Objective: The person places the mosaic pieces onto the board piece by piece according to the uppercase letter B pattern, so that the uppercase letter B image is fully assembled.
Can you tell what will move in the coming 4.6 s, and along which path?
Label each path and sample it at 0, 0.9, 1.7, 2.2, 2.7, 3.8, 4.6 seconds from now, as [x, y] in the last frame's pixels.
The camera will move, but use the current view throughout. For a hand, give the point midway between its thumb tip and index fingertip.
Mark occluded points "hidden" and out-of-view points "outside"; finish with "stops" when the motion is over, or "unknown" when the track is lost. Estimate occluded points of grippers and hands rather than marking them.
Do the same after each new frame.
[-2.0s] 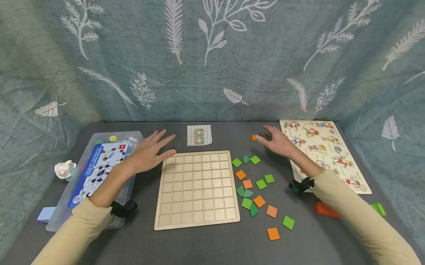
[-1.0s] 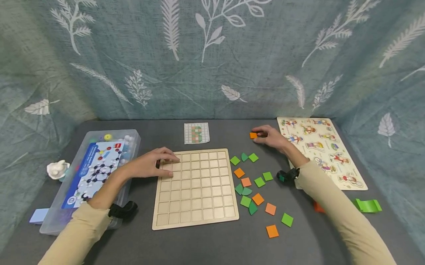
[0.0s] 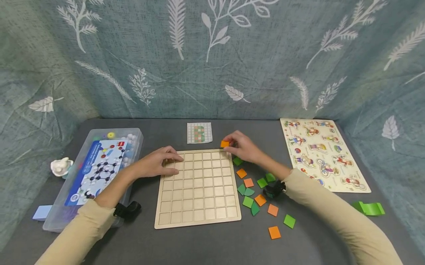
orange square tile: [225, 144] [188, 164] stops
light green square tile: [256, 158] [256, 158] [256, 158] [256, 158] [256, 158] [206, 160] [198, 164]
right hand: [216, 145] [180, 165] [214, 158] [249, 153] [245, 156] [198, 161] [193, 163]

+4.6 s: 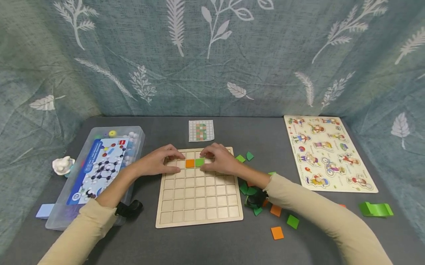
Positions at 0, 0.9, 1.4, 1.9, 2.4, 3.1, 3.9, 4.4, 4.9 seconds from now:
dark green quarter-circle tile: [250, 156] [250, 156] [244, 153] [213, 158] [207, 162] stops
light green square tile: [240, 158] [240, 158] [240, 158] [240, 158] [240, 158] [240, 159] [239, 161] [240, 157] [201, 171]
right hand: [194, 161] [238, 156] [236, 152] [205, 157] [200, 162] [210, 155] [230, 161] [230, 160] [193, 173]

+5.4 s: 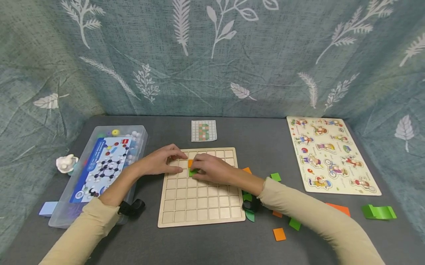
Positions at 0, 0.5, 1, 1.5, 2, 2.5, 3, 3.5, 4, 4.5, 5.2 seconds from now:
salmon square tile: [278, 214] [278, 214] [278, 214] [278, 214] [278, 214] [278, 210] [271, 203] [218, 177] [211, 172] stops
right hand: [184, 175] [186, 177] [237, 175] [268, 175] [273, 190] [266, 212] [260, 203] [210, 177] [202, 173] [209, 172] [236, 173]

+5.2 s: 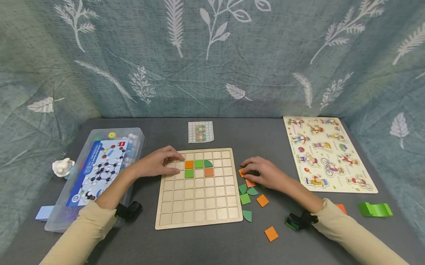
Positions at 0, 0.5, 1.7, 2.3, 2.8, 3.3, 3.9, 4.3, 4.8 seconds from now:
orange square tile: [242, 172] [243, 172] [190, 182] stops
light green square tile: [272, 177] [272, 177] [272, 177] [272, 177] [272, 177] [272, 177] [271, 178] [271, 177] [221, 183]
right hand: [233, 174] [235, 175] [185, 184] [182, 186] [197, 183] [252, 179] [262, 179] [261, 179] [214, 184]

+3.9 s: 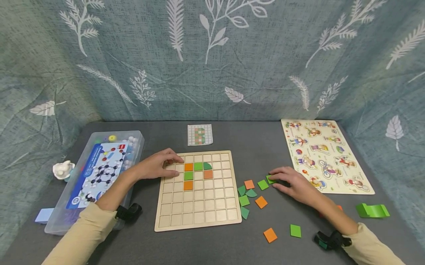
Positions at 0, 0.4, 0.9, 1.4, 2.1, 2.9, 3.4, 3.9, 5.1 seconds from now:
light green square tile: [270, 180] [270, 179] [221, 184] [197, 185] stops
dark green quarter-circle tile: [242, 191] [242, 191] [242, 191] [242, 191] [242, 191] [242, 191] [241, 192] [240, 191] [206, 185]
right hand: [261, 181] [260, 180] [213, 185] [189, 186] [191, 188] [232, 185] [232, 192] [231, 192] [199, 186]

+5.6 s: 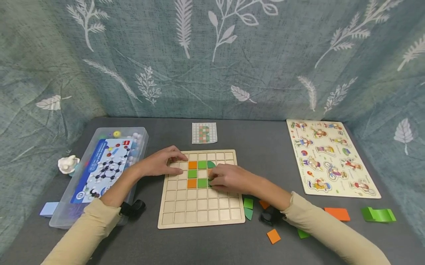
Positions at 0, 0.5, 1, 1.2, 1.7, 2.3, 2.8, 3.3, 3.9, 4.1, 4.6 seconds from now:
light green square tile: [248, 203] [248, 203] [248, 203] [247, 203] [247, 202] [209, 198] [190, 194] stops
right hand: [204, 186] [243, 195] [245, 201] [242, 205] [241, 204] [204, 198] [186, 194] [184, 195] [218, 189] [239, 185] [248, 186]

